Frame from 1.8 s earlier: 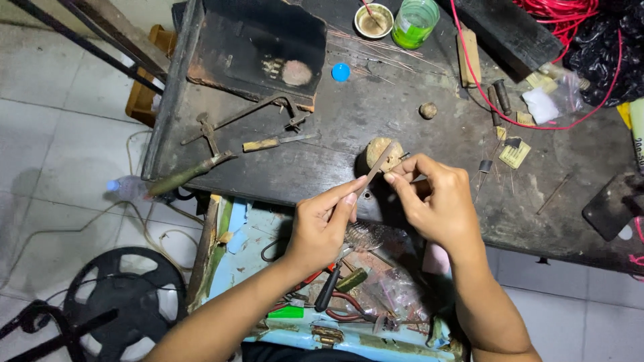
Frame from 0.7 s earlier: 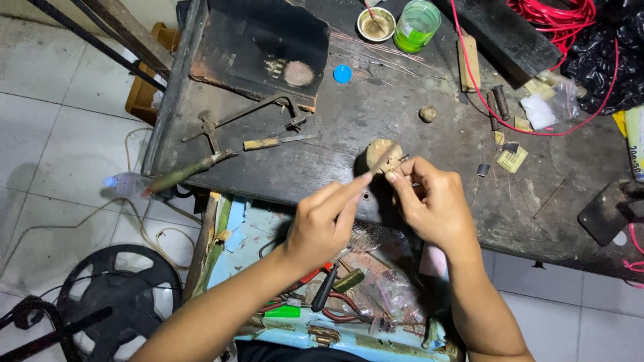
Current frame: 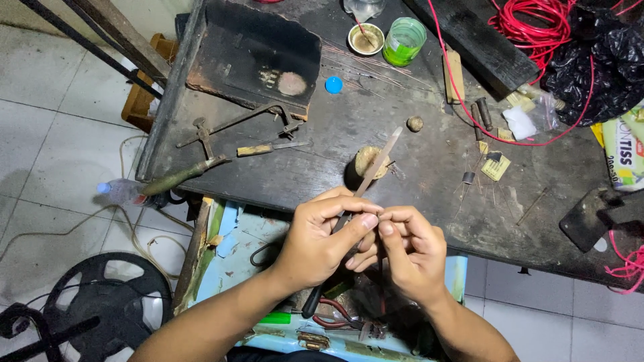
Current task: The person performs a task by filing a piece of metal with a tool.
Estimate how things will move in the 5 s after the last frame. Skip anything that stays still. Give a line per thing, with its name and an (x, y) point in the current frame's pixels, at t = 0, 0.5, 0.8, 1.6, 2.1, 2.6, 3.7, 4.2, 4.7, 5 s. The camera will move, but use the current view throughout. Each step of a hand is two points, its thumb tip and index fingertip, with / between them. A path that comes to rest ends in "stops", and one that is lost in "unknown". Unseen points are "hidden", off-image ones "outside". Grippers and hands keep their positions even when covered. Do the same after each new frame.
flat metal file with black handle: (352, 206) (350, 205) (349, 205) (345, 208) (343, 201) (355, 222) (344, 212) stops
thin metal wire piece: (379, 214) (379, 214) (378, 213) (373, 182) (360, 220) (405, 177) (396, 178) (383, 182) stops
left hand: (370, 218)/(378, 210) (373, 217)/(378, 213) (370, 215)/(375, 210) (341, 216)/(354, 200) (352, 217)/(359, 217) (352, 237)/(370, 227) (339, 221)/(345, 194) (335, 220)/(348, 201) (335, 222)/(347, 204) (335, 216)/(348, 203)
right hand: (384, 225)/(378, 223) (381, 227)/(380, 222) (381, 226)/(378, 220) (383, 184)/(374, 192) (370, 223)/(364, 226) (412, 180)/(408, 179) (404, 182)/(399, 178) (392, 184)/(388, 182) (392, 183)/(393, 181) (390, 182)/(386, 178)

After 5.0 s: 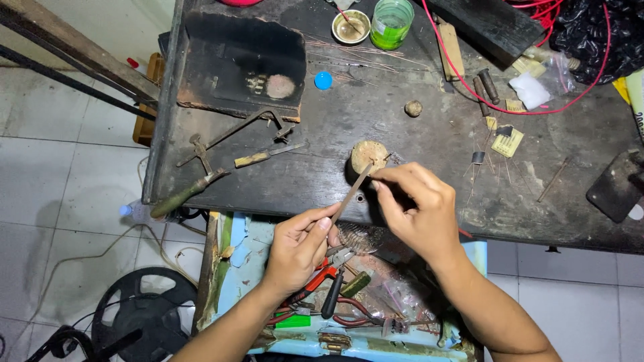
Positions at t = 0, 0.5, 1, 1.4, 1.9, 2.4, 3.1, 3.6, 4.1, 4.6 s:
flat metal file with black handle: (334, 219) (336, 222) (345, 209) (353, 196) (346, 208) (337, 216) (344, 207) (346, 203) (345, 202) (336, 206)
left hand: (327, 221)/(340, 206) (330, 229)/(340, 207) (339, 218)/(347, 196) (347, 202)/(358, 182) (339, 217)/(351, 196) (332, 224)/(341, 201) (339, 212)/(351, 194) (340, 207)/(354, 190) (338, 208)/(351, 190) (329, 220)/(342, 201)
right hand: (377, 180)/(372, 177) (379, 180)/(374, 174) (380, 179)/(375, 173) (381, 180)/(373, 177) (378, 179)/(378, 180) (377, 179)/(382, 178) (378, 180)/(379, 183) (378, 180)/(381, 186) stops

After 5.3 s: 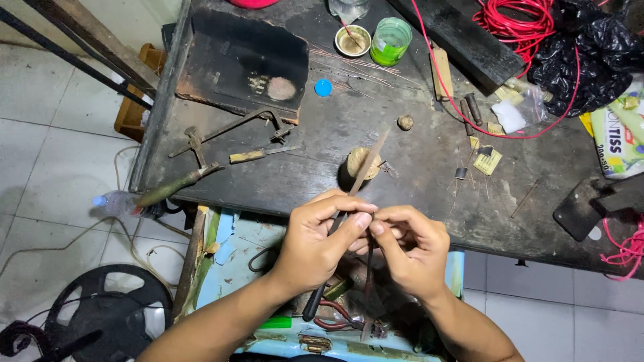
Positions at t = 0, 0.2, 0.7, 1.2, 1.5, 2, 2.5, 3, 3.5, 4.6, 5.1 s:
flat metal file with black handle: (346, 205) (346, 204) (339, 214) (338, 223) (342, 218) (348, 199) (329, 216) (337, 222) (345, 227) (324, 217) (319, 210)
thin metal wire piece: (373, 216) (372, 217) (375, 183) (371, 181) (371, 181) (370, 190) (355, 234) (356, 236) (396, 174) (348, 220) (345, 221)
left hand: (365, 217)/(373, 209) (367, 219)/(373, 214) (332, 219)/(342, 196) (332, 230)/(342, 209) (337, 226)/(348, 204) (351, 206)/(360, 182) (338, 234)/(343, 230) (342, 234)/(345, 234) (349, 240)/(357, 228) (344, 222)/(343, 217) (334, 218)/(339, 217)
right hand: (377, 218)/(374, 225) (374, 223)/(373, 227) (383, 187)/(382, 187) (380, 185)/(375, 182) (382, 187)/(374, 184) (377, 195)/(370, 191) (363, 240)/(361, 238) (367, 238)/(364, 239) (403, 177)/(400, 176) (358, 221)/(353, 218) (354, 222)/(350, 218)

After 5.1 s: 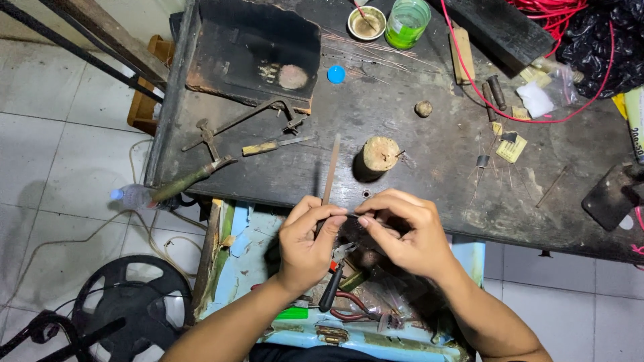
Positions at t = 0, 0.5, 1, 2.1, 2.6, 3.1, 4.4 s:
flat metal file with black handle: (325, 203) (329, 202) (322, 192) (342, 218) (352, 215) (359, 201) (353, 203)
thin metal wire piece: (352, 214) (353, 215) (370, 192) (383, 175) stops
left hand: (341, 211)/(346, 211) (344, 211)/(351, 211) (332, 207)/(335, 184) (336, 225)/(348, 204) (345, 225)/(354, 202) (353, 208)/(367, 189) (345, 209)/(360, 188)
right hand: (362, 215)/(357, 211) (360, 218)/(359, 215) (377, 194)/(372, 190) (393, 180)/(387, 175) (393, 179)/(386, 174) (391, 178)/(383, 176) (391, 178)/(393, 181)

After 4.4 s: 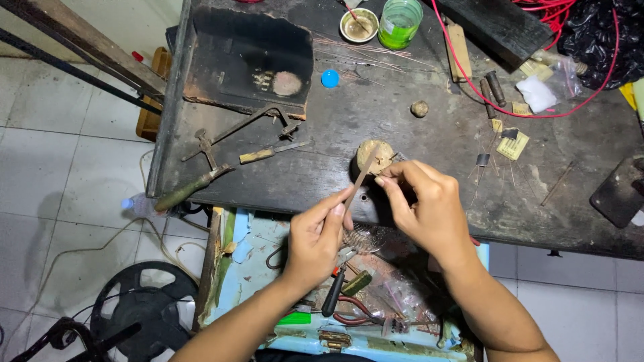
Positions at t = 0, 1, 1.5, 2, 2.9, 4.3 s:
flat metal file with black handle: (347, 204) (353, 197) (346, 197) (350, 192) (351, 221) (337, 205)
thin metal wire piece: (375, 177) (375, 177) (373, 177) (373, 173) (407, 168) (361, 211)
left hand: (339, 211)/(354, 189) (345, 198)/(360, 182) (341, 213)/(353, 194) (344, 203)/(358, 186) (353, 233)/(367, 224) (357, 216)/(358, 205)
right hand: (384, 177)/(386, 181) (384, 179)/(387, 183) (381, 178)/(384, 182) (380, 176)/(381, 185) (414, 170)/(410, 168) (370, 213)/(364, 212)

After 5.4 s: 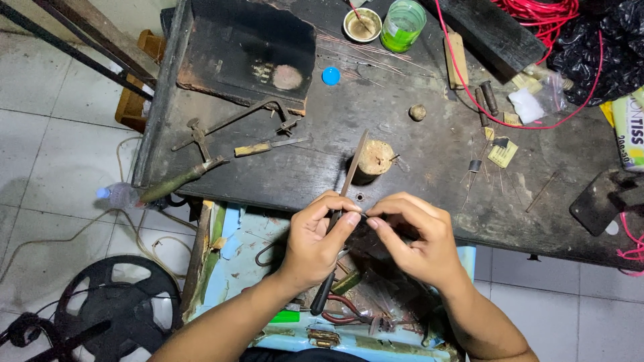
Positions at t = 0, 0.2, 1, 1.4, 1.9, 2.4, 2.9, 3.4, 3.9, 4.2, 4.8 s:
flat metal file with black handle: (338, 207) (340, 205) (342, 202) (346, 220) (346, 220) (358, 202) (359, 197) (348, 213) (346, 213) (352, 204) (353, 202)
thin metal wire piece: (364, 214) (365, 215) (379, 183) stops
left hand: (356, 211)/(358, 209) (360, 214)/(358, 211) (336, 207)/(345, 175) (340, 229)/(350, 208) (339, 231)/(349, 209) (352, 206)/(365, 190) (353, 200)/(368, 184) (341, 217)/(356, 201) (340, 215)/(356, 200) (346, 206)/(363, 191) (345, 205)/(362, 188)
right hand: (372, 216)/(370, 218) (373, 214)/(372, 216) (388, 187)/(384, 184) (393, 184)/(387, 180) (393, 185)/(386, 180) (393, 184)/(383, 179) (391, 183)/(382, 177) (391, 181)/(391, 182) stops

